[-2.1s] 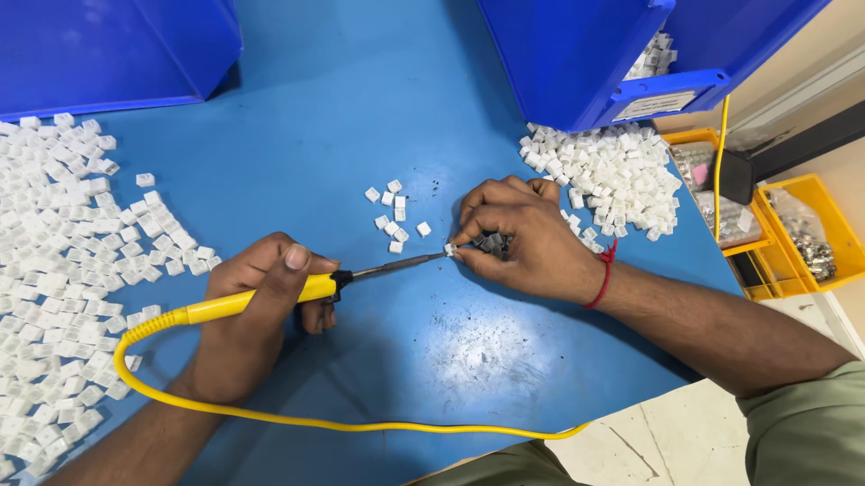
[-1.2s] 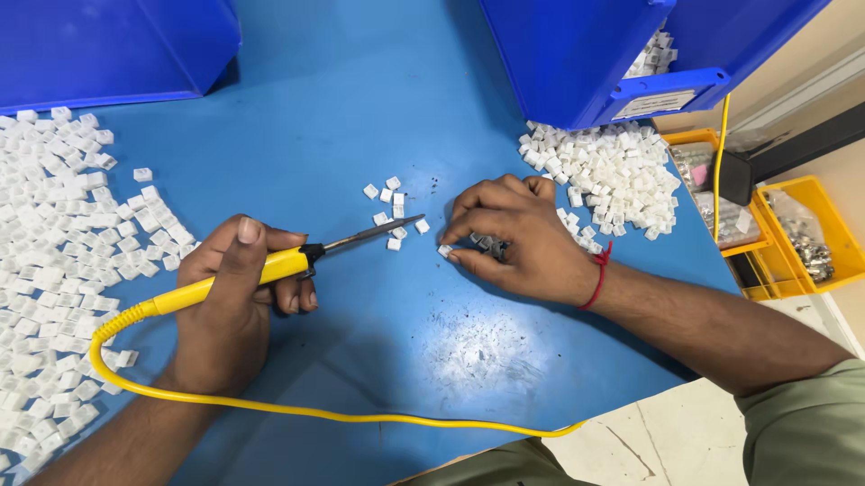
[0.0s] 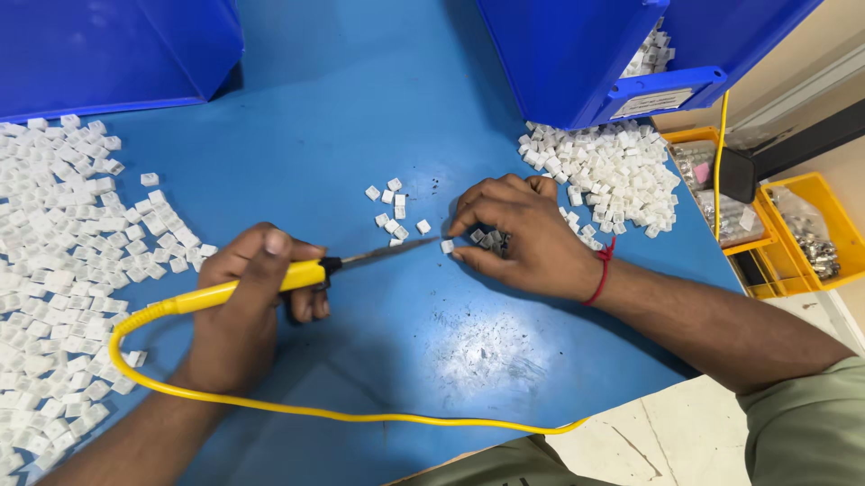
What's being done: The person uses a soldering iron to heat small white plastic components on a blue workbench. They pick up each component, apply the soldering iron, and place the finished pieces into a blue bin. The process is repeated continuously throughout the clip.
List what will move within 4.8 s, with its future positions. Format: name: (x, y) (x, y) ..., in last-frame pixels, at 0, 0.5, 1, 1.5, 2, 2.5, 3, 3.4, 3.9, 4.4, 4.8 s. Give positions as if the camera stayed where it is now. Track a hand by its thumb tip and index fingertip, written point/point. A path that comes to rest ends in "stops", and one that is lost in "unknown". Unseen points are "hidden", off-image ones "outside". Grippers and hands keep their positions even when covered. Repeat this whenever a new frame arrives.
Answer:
yellow soldering iron: (297, 275) (279, 265) (292, 272) (313, 277) (310, 278) (297, 272) (304, 277) (311, 281) (294, 270) stops
small white plastic component: (447, 246) (422, 240) stops
small white plastic component: hidden (469, 231) (448, 241) (448, 238) (447, 239) (444, 243) (446, 241) (448, 240) (435, 241) stops
small white plastic component: hidden hidden hidden hidden hidden hidden hidden hidden hidden (480, 231) (452, 247)
left hand: (275, 237)/(319, 263) (249, 226)/(302, 251) (267, 232)/(313, 261) (303, 249)/(333, 264) (295, 247)/(330, 264) (276, 239)/(320, 261) (287, 243)/(327, 262) (299, 252)/(329, 268) (274, 236)/(316, 257) (261, 231)/(307, 256) (267, 236)/(311, 256)
right hand: (459, 262)/(458, 240) (479, 247)/(477, 225) (458, 251)/(453, 241) (460, 249)/(455, 240) (460, 250)/(458, 242) (455, 257)/(463, 246) (458, 252)/(455, 241) (459, 252)/(456, 242) (459, 257)/(463, 234) (493, 245)/(485, 228) (462, 255)/(453, 244)

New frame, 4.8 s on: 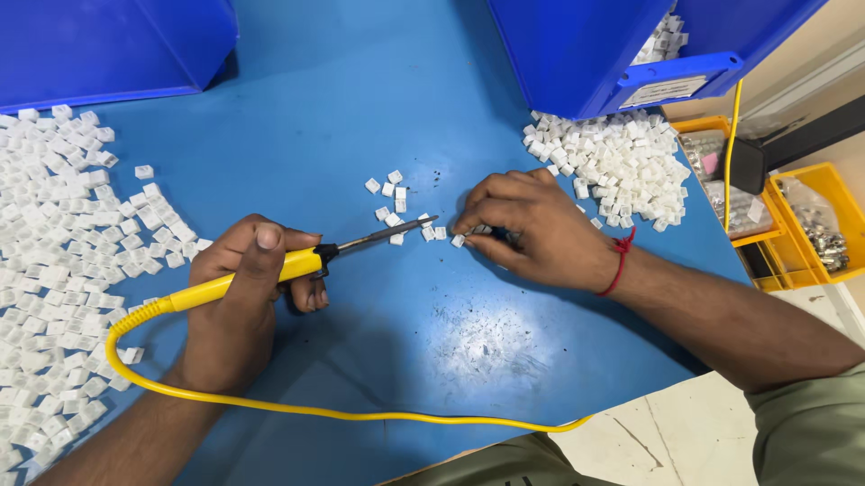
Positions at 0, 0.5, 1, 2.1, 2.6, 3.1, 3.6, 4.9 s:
yellow soldering iron: (295, 263) (298, 268) (314, 282) (298, 268) (311, 280) (317, 285) (315, 283) (294, 266)
small white plastic component: (458, 240) (454, 245) (457, 245) (456, 245) (458, 244) (457, 243) (457, 241) (431, 232)
left hand: (270, 229)/(315, 249) (274, 231)/(318, 253) (297, 252)/(332, 267) (271, 232)/(317, 255) (298, 246)/(330, 265) (308, 253)/(335, 271) (304, 252)/(332, 271) (266, 227)/(313, 251)

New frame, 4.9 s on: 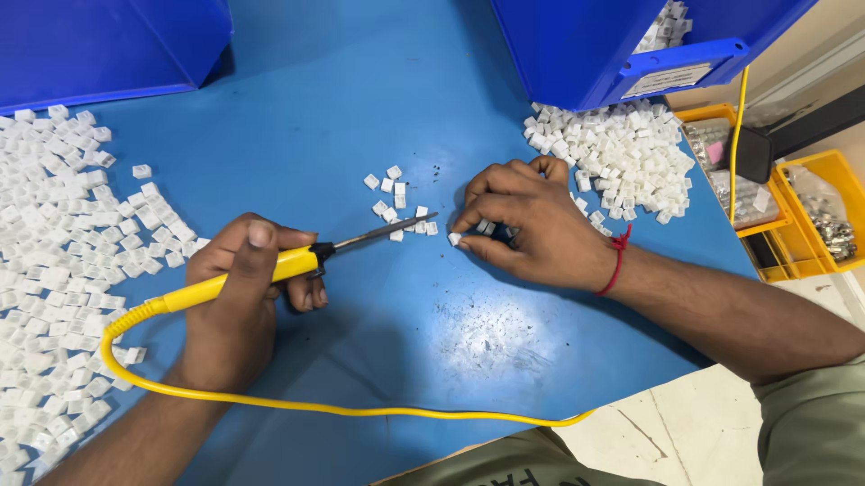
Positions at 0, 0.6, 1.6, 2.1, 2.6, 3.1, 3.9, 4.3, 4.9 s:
yellow soldering iron: (291, 263) (315, 278) (293, 263) (309, 275) (309, 275) (311, 276) (286, 262) (287, 263) (293, 266)
small white plastic component: (454, 239) (456, 237) (451, 241) (455, 239) (453, 238) (453, 238) (428, 216) stops
small white plastic component: hidden hidden hidden hidden hidden hidden hidden (463, 220) (448, 236)
left hand: (261, 225)/(310, 248) (301, 251)/(332, 265) (267, 227)/(312, 251) (295, 244)/(327, 262) (296, 244)/(328, 260) (294, 244)/(328, 263) (255, 222)/(306, 247) (257, 223)/(308, 248) (265, 230)/(313, 250)
right hand: (465, 251)/(460, 239) (467, 249)/(465, 240) (459, 257)/(461, 241) (465, 251)/(462, 240) (465, 248)/(462, 241) (465, 249)/(462, 238) (473, 240)/(464, 227) (467, 227)/(468, 217) (456, 248)/(453, 237)

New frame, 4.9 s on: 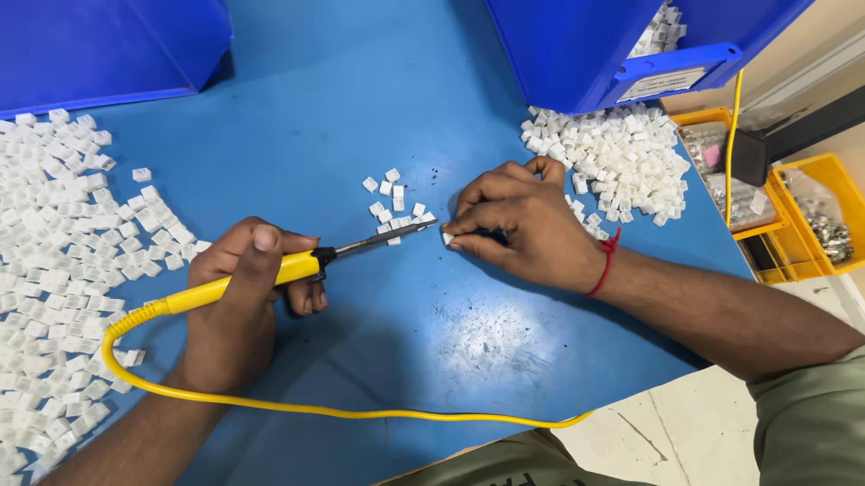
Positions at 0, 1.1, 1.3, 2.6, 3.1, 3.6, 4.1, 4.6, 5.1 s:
yellow soldering iron: (293, 267) (302, 272) (293, 268) (307, 276) (311, 278) (290, 265) (292, 264) (287, 248) (214, 228)
small white plastic component: (447, 238) (449, 236) (449, 237) (449, 237) (451, 236) (433, 217) (433, 217) (433, 217) (405, 217)
left hand: (266, 231)/(313, 251) (281, 239)/(324, 259) (267, 232)/(314, 252) (291, 246)/(324, 262) (296, 248)/(329, 266) (261, 227)/(310, 251) (266, 227)/(313, 250) (260, 205)/(308, 235) (157, 195)/(237, 207)
right hand: (455, 250)/(452, 239) (456, 248)/(459, 239) (457, 253)/(467, 231) (457, 252)/(459, 237) (458, 250)/(459, 236) (474, 258)/(465, 218) (480, 242)/(496, 210) (477, 245)/(494, 206) (399, 289)/(411, 176)

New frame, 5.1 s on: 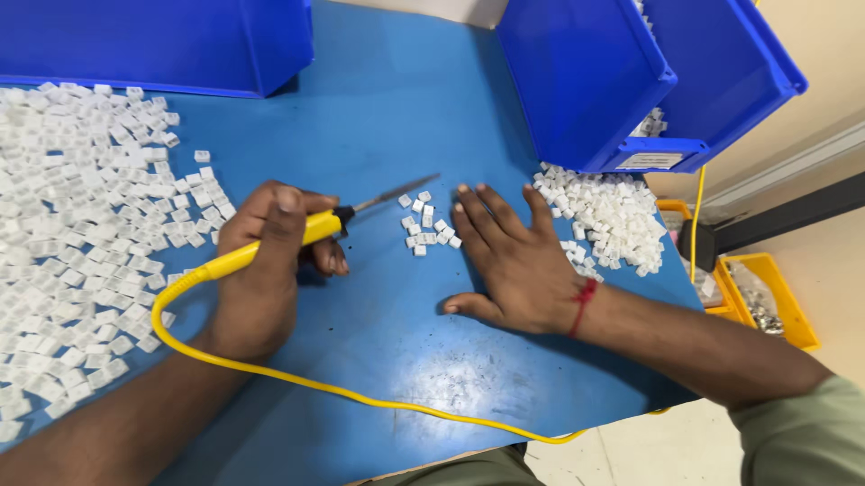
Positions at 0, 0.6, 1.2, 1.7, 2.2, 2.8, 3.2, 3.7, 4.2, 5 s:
yellow soldering iron: (315, 228) (253, 204) (291, 224) (343, 242) (351, 259) (359, 253) (359, 254) (359, 255) (383, 293) (382, 292)
loose group of white plastic components: (423, 223) (267, 250) (221, 202) stops
handful of white plastic components: hidden hidden (561, 263) (577, 276) (561, 274) (552, 272) (562, 270) stops
left hand: (289, 194)/(329, 214) (214, 197)/(248, 191) (263, 201)/(298, 203) (318, 214)/(349, 226) (323, 234)/(349, 241) (340, 226)/(363, 237) (340, 230)/(364, 240) (342, 229)/(365, 241) (372, 258)/(394, 285) (373, 255)/(392, 285)
right hand: (442, 305)/(462, 208) (259, 281)/(266, 181) (402, 351)/(383, 253) (547, 307)/(538, 235) (523, 319)/(502, 291) (499, 298)/(502, 267) (508, 287)/(502, 277) (501, 291)/(499, 278) (507, 290)/(507, 279) (506, 288)/(506, 278)

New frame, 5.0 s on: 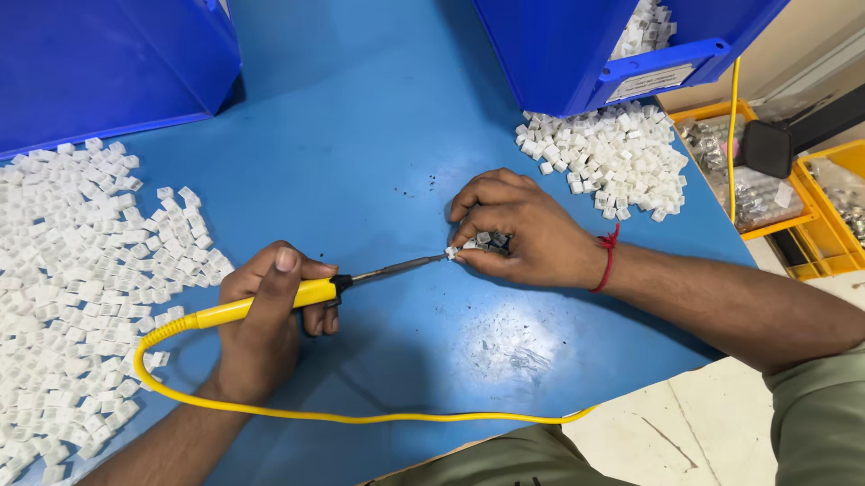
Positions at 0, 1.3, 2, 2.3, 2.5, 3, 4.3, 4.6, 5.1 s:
yellow soldering iron: (311, 292) (304, 287) (313, 291) (300, 285) (289, 279) (292, 277) (314, 286) (319, 287) (322, 286)
small white plastic component: (451, 252) (451, 250) (450, 250) (448, 251) (421, 236) (405, 225) stops
left hand: (285, 255)/(328, 281) (272, 252)/(322, 275) (294, 255)/(333, 282) (267, 248)/(316, 273) (250, 243)/(302, 266) (252, 243)/(303, 265) (294, 256)/(334, 272) (301, 257)/(338, 272) (306, 259)/(342, 273)
right hand: (463, 263)/(461, 251) (464, 260)/(464, 251) (462, 260)/(465, 253) (461, 264)/(457, 238) (462, 279)/(441, 237) (489, 254)/(469, 239) (465, 254)/(462, 247) stops

